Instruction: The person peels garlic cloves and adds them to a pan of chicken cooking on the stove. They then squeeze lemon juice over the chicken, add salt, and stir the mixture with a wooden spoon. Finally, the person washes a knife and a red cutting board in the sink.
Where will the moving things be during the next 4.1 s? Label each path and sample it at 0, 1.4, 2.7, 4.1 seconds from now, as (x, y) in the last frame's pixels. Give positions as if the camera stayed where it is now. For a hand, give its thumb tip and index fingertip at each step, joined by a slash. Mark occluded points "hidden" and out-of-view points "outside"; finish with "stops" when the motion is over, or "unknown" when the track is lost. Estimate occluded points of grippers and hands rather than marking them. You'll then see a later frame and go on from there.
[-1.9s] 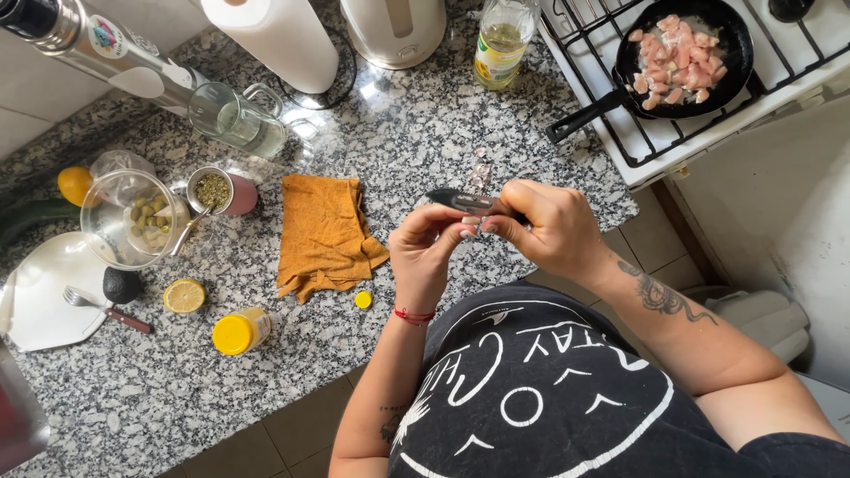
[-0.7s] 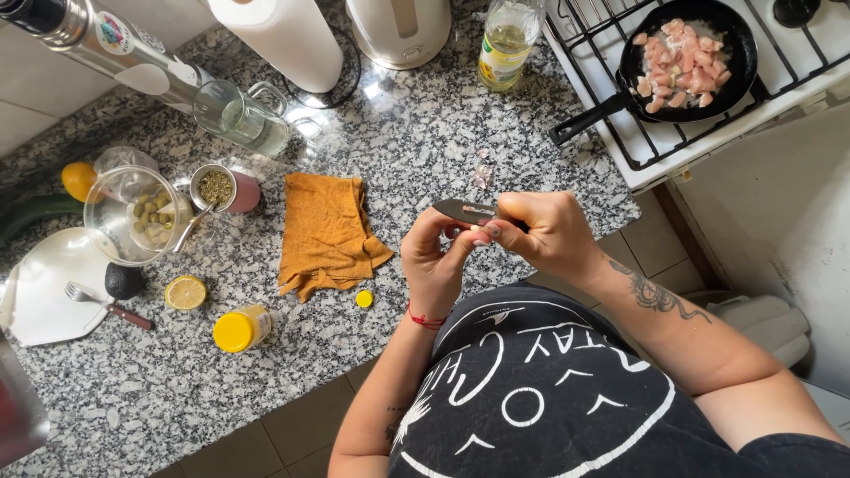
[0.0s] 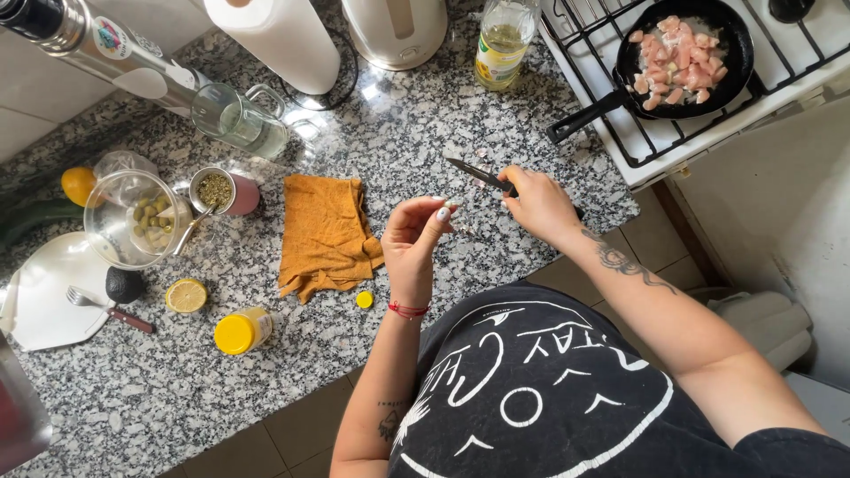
garlic clove: (450, 206) (510, 172) hidden hidden
left hand: (447, 209)/(440, 201) (509, 172)/(494, 169) (478, 213)/(473, 206) (458, 385)/(455, 368)
right hand: (508, 202)/(502, 183) (512, 176)/(528, 149) (475, 217)/(451, 198) (534, 288)/(523, 266)

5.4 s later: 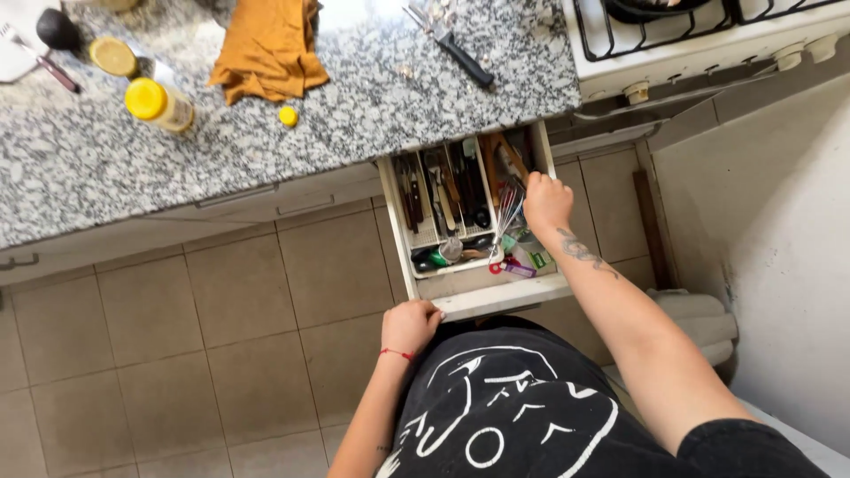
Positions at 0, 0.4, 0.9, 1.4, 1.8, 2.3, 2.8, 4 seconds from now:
white cutlery drawer: (475, 226) (483, 218) (449, 140) hidden hidden hidden hidden hidden
wooden spoon: (515, 159) (566, 203) (467, 68) (432, 17) outside (427, 8) stops
lemon half: (113, 57) (113, 57) (113, 57) (113, 57) (135, 26) outside outside outside
left hand: (441, 315)/(438, 316) (434, 308)/(432, 293) (395, 134)/(377, 131) (102, 52)/(57, 42) (144, 1)/(108, 5) outside outside outside
right hand: (533, 195)/(535, 185) (618, 225)/(622, 228) (511, 115)/(506, 87) (444, 33)/(435, 2) outside outside outside outside

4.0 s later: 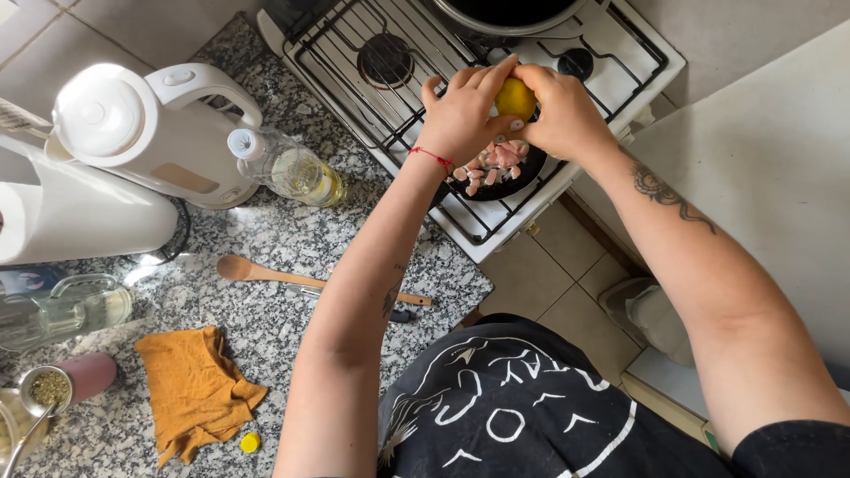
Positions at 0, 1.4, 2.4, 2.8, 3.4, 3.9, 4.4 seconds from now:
lemon half: (514, 100) (510, 101) (521, 84) (516, 86) stops
left hand: (516, 118)/(512, 59) (503, 115)/(488, 94) (521, 96)/(510, 69) (522, 109)/(509, 60) (516, 104)/(504, 79) (513, 99)/(500, 81) (511, 97)/(498, 86)
right hand: (507, 129)/(509, 84) (504, 116)/(500, 83) (505, 128)/(513, 60) (512, 115)/(508, 64) (517, 114)/(507, 73) (509, 112)/(504, 80) (510, 107)/(507, 76)

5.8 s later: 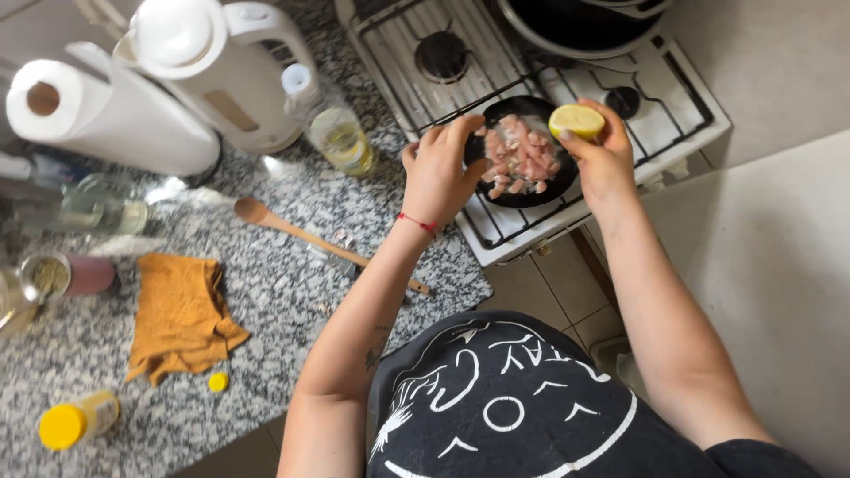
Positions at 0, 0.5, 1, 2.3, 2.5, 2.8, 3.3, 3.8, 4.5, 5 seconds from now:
lemon half: (576, 123) (370, 233) (267, 268) (274, 270) stops
orange cloth: (182, 316) (182, 316) (182, 316) (121, 319) (154, 306) (166, 298) hidden hidden hidden hidden
left hand: (485, 167)/(480, 120) (368, 248)/(309, 204) (271, 279)/(218, 248) (85, 333)/(106, 313) (104, 312)/(118, 303) (184, 299)/(103, 275) outside outside outside outside
right hand: (556, 136)/(585, 100) (364, 253)/(376, 203) (317, 272)/(298, 247) (106, 379)/(108, 367) (123, 384)/(115, 366) (243, 324)/(228, 306) outside outside outside outside

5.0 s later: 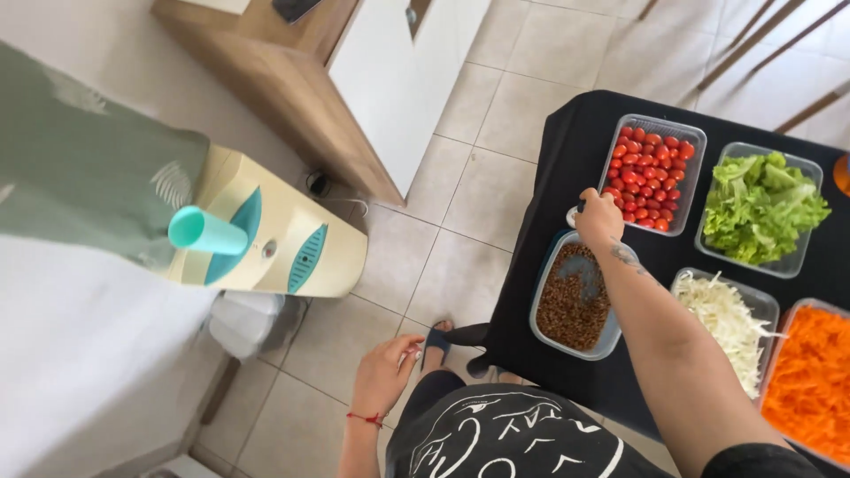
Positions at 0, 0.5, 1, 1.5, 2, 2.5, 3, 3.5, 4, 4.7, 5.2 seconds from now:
glass salt shaker: (579, 215) (476, 261) outside outside outside outside outside outside outside outside outside
left hand: (416, 351)/(424, 343) (433, 393)/(410, 357) outside outside outside outside outside outside outside outside outside
right hand: (584, 213)/(584, 198) (471, 282)/(463, 250) outside outside outside outside outside outside outside outside outside

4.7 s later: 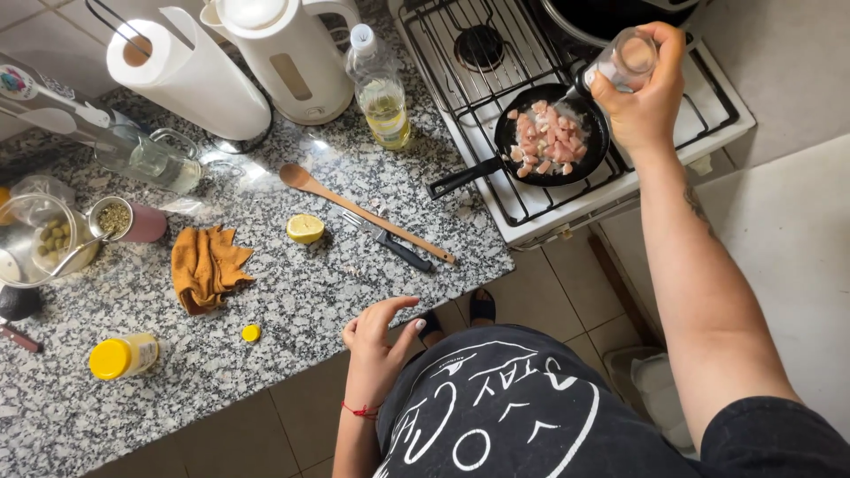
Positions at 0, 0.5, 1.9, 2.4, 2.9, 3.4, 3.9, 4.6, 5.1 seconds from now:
wooden spoon: (365, 214) (365, 214) (365, 214) (356, 206) (351, 196) (596, 179) (635, 203) (642, 205) (628, 181)
glass salt shaker: (622, 62) (646, 72) (306, 251) (229, 202) (240, 199) stops
left hand: (420, 321)/(419, 305) (428, 316)/(428, 301) (304, 270)/(262, 240) (234, 208)/(210, 192) (235, 217)/(190, 196) (368, 218)/(367, 212) (473, 186)/(467, 167) (473, 191)/(469, 174) (474, 193)/(470, 176)
right hand: (593, 75)/(638, 35) (616, 79)/(666, 47) (308, 222)/(304, 260) (356, 219)/(356, 203) (352, 203)/(362, 200) (606, 186)/(601, 164) (615, 195)/(596, 182) (614, 195)/(594, 185) (599, 167)/(580, 158)

